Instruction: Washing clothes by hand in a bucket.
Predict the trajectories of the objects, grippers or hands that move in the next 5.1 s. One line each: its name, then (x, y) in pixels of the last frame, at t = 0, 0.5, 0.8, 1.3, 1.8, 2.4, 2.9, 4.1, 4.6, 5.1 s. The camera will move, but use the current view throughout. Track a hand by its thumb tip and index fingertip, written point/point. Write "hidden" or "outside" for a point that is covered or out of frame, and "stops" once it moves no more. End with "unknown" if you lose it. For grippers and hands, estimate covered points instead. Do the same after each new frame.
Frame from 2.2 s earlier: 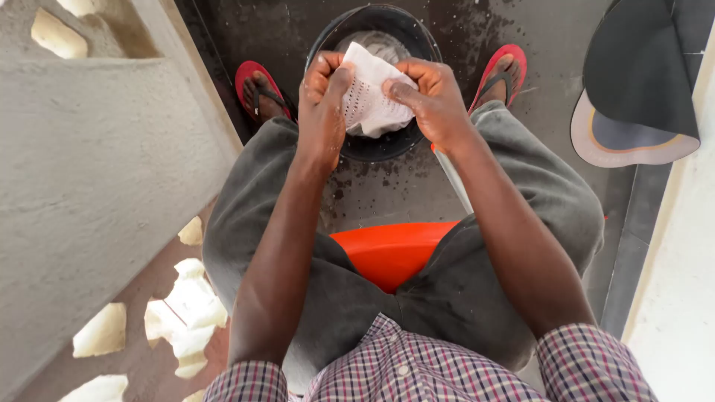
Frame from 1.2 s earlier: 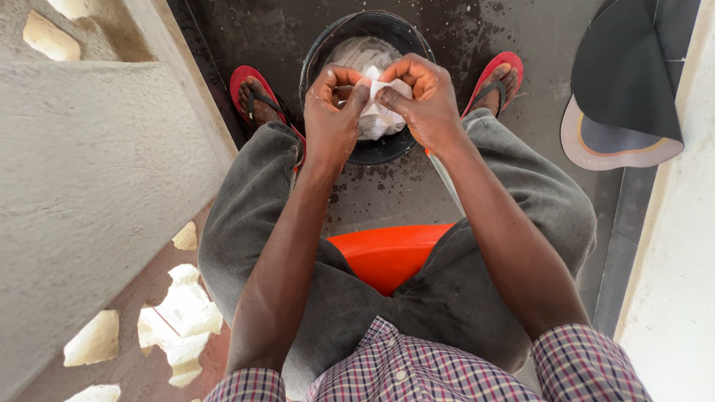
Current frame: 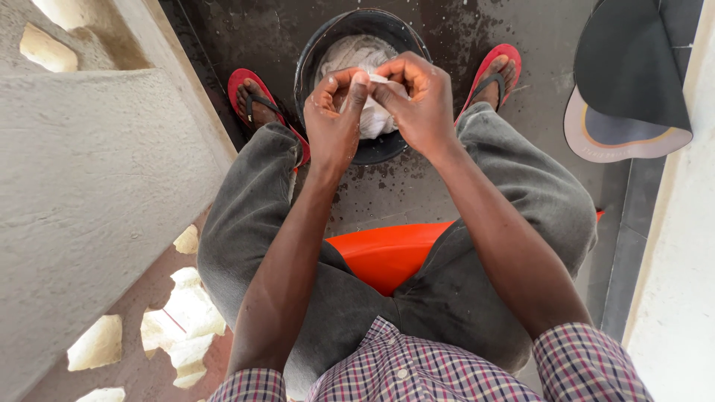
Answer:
white mesh garment: (374, 109) (372, 103) (374, 103) (377, 107) (374, 106) (384, 108) (376, 113) (385, 100) (390, 114) (373, 115)
left hand: (363, 80)/(365, 75) (356, 79)/(367, 75) (356, 89)/(363, 87) (358, 86)/(367, 92) (357, 85)/(367, 91) (365, 86)/(373, 87) (363, 89)/(369, 87) (372, 94)/(388, 97) (373, 102)/(395, 92) (357, 93)/(371, 85)
right hand: (370, 84)/(378, 81) (381, 75)/(386, 56) (494, 172)/(440, 118) outside/(568, 361) outside/(607, 382) (460, 259)/(427, 251) (377, 100)/(386, 85) (402, 66)/(402, 59) (393, 81)/(385, 70) (380, 95)/(367, 68)

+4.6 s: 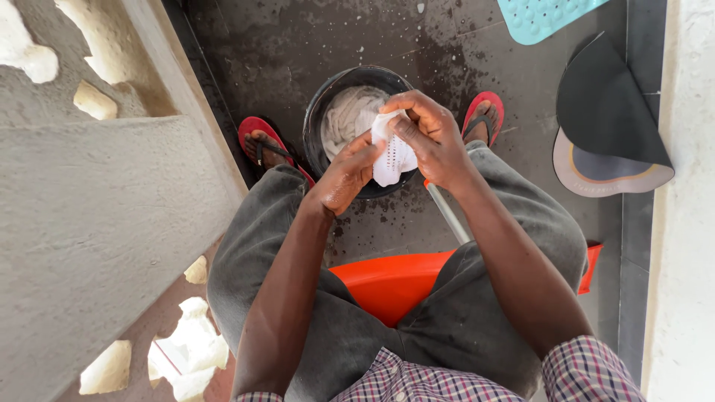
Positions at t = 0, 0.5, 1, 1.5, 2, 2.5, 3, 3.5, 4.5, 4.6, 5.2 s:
white mesh garment: (391, 151) (376, 152) (383, 146) (386, 140) (389, 146) (379, 143) (385, 141) (384, 141) (379, 143) (382, 143) (387, 142)
left hand: (376, 140)/(395, 132) (362, 133)/(375, 126) (373, 136)/(389, 135) (386, 142)/(393, 139) (384, 143)/(394, 149) (368, 136)/(375, 131) (357, 120)/(381, 122) (374, 138)/(375, 119) (375, 135)/(372, 128) (380, 138)/(379, 124) (395, 155)/(383, 149)
right hand: (393, 123)/(386, 114) (382, 135)/(371, 113) (384, 129)/(378, 94) (382, 127)/(382, 113) (384, 126)/(386, 117) (386, 142)/(397, 132) (394, 128)/(394, 118) (393, 135)/(390, 127) (378, 136)/(379, 103) (386, 131)/(390, 95) (396, 139)/(385, 102)

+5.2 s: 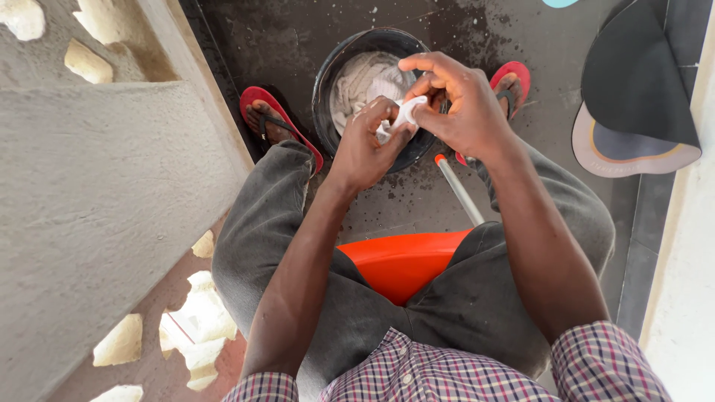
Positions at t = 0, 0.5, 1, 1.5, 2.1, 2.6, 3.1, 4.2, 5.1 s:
white mesh garment: (401, 114) (390, 110) (379, 105) (379, 119) (392, 104) (407, 102) (410, 103) (392, 108) (393, 114)
left hand: (409, 129)/(396, 122) (389, 111)/(385, 116) (376, 95)/(375, 87) (389, 122)/(391, 113) (385, 109)/(395, 102) (387, 104)/(390, 90) (389, 107)/(395, 105) (383, 100)/(394, 95) (396, 112)/(392, 107)
right hand: (412, 111)/(401, 68) (398, 106)/(395, 94) (389, 121)/(386, 102) (388, 139)/(375, 96) (391, 100)/(412, 82) (414, 70)/(418, 68) (417, 74)/(417, 68) (400, 92)/(401, 87) (403, 98)/(405, 88)

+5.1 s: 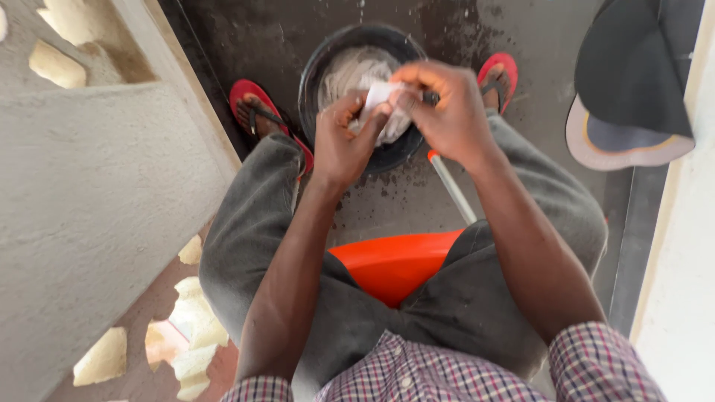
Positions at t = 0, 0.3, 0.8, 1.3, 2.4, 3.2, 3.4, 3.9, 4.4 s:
white mesh garment: (385, 109) (396, 107) (413, 94) (412, 109) (451, 103) (458, 101) (457, 104) (466, 85) (460, 91)
left hand: (388, 107)/(384, 101) (379, 103)/(387, 95) (388, 110)/(388, 96) (390, 116)/(388, 77) (417, 141)/(423, 152) (416, 138)/(428, 144) (408, 132)/(434, 125) (415, 130)/(413, 120) (416, 138)/(413, 144)
right hand: (395, 93)/(397, 82) (398, 90)/(406, 88) (432, 63)/(442, 66) (441, 77)/(443, 81) (608, 22)/(594, 4) (602, 4)/outside outside/(602, 5) outside/(606, 8) outside/(590, 19)

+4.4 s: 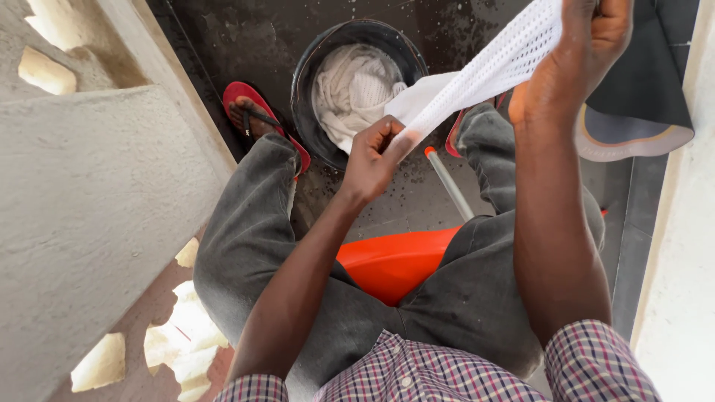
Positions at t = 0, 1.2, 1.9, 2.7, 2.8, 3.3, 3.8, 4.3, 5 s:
white mesh garment: (452, 89) (434, 76) (373, 99) (372, 108) (371, 102) (360, 108) (369, 108) (370, 93) (369, 75)
left hand: (410, 137)/(408, 143) (407, 127)/(397, 130) (382, 121)/(380, 106) (321, 70)/(331, 109) (325, 73)/(335, 111) (341, 80)/(342, 89) (360, 85)/(355, 88) (367, 110)/(363, 71) (377, 123)/(365, 98)
right hand: outside/(581, 12) outside/(496, 22) (364, 91)/(371, 74) (331, 145)/(363, 154) (338, 131)/(363, 143) (363, 90)/(383, 116) (379, 100)/(384, 129) (361, 110)/(360, 98) (335, 102)/(324, 85)

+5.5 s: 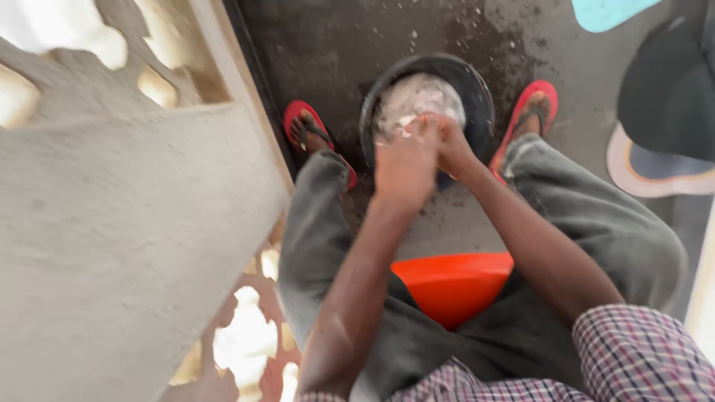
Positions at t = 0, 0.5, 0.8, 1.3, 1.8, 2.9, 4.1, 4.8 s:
white mesh garment: (418, 112) (438, 136) (446, 124) (450, 139) (435, 132) (430, 136) (437, 132) (440, 129)
left hand: (422, 158)/(428, 122) (435, 148)/(439, 139) (446, 152)/(446, 137) (438, 151)/(443, 140) (431, 133)/(434, 131) (400, 115)/(422, 133) (430, 116)/(428, 122) (423, 120)/(433, 117)
right hand: (412, 141)/(409, 132) (437, 148)/(441, 129) (448, 146)/(440, 133) (450, 165)/(442, 152) (453, 140)/(447, 123) (435, 137)/(442, 158) (442, 148)/(450, 166) (440, 143)/(434, 159)

